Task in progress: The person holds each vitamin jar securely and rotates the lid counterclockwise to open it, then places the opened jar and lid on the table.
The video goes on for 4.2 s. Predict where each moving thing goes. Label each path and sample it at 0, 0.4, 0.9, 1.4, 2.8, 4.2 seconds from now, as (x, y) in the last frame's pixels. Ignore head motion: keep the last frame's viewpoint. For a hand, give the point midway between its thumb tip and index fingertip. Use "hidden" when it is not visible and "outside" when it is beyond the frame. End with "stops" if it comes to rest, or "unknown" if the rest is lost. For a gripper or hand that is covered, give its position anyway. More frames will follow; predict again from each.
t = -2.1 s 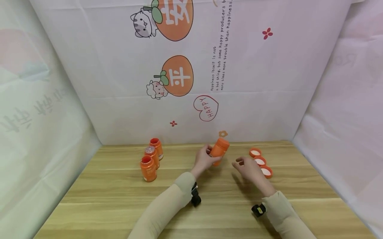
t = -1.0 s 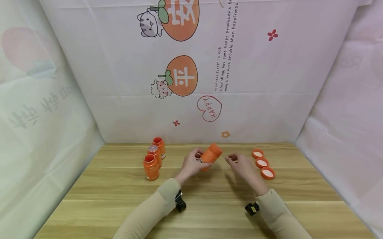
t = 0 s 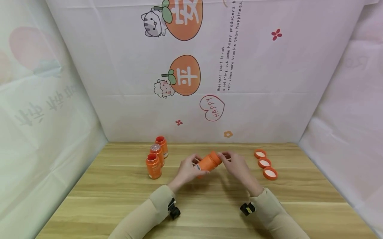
orange vitamin jar: (207, 164) (206, 166) (205, 169) (204, 171) stops
orange jar lid: (215, 158) (215, 160) (214, 164) (213, 166) stops
left hand: (210, 167) (209, 169) (208, 172) (208, 174) stops
right hand: (223, 154) (220, 155) (216, 156) (213, 160) (213, 163) (212, 164)

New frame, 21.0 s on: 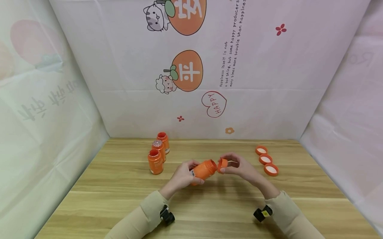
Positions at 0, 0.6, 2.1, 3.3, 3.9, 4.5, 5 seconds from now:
orange vitamin jar: (204, 171) (196, 170) (181, 171) (169, 174) (163, 175) (157, 175) (153, 176)
orange jar lid: (222, 165) (226, 167) (241, 170) (257, 174) (263, 176) (269, 178) (272, 180)
left hand: (207, 174) (201, 172) (187, 173) (174, 173) (168, 174) (162, 174) (158, 175)
right hand: (224, 164) (228, 166) (243, 169) (258, 174) (264, 176) (270, 178) (273, 181)

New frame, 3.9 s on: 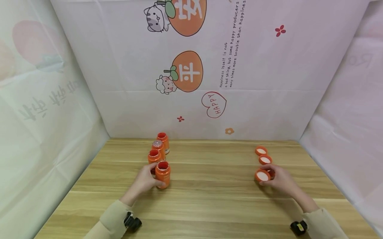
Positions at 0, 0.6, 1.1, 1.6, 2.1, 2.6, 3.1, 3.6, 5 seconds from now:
orange vitamin jar: (163, 175) (157, 175) (153, 176) stops
orange jar lid: (263, 176) (268, 178) (271, 180) (274, 182) stops
left hand: (168, 174) (162, 174) (158, 175) (155, 175) (154, 175) (155, 176) (155, 176) (155, 175) (157, 190)
right hand: (264, 176) (270, 178) (272, 181) (276, 183) (279, 182) (282, 182) (282, 182) (283, 182) (282, 194)

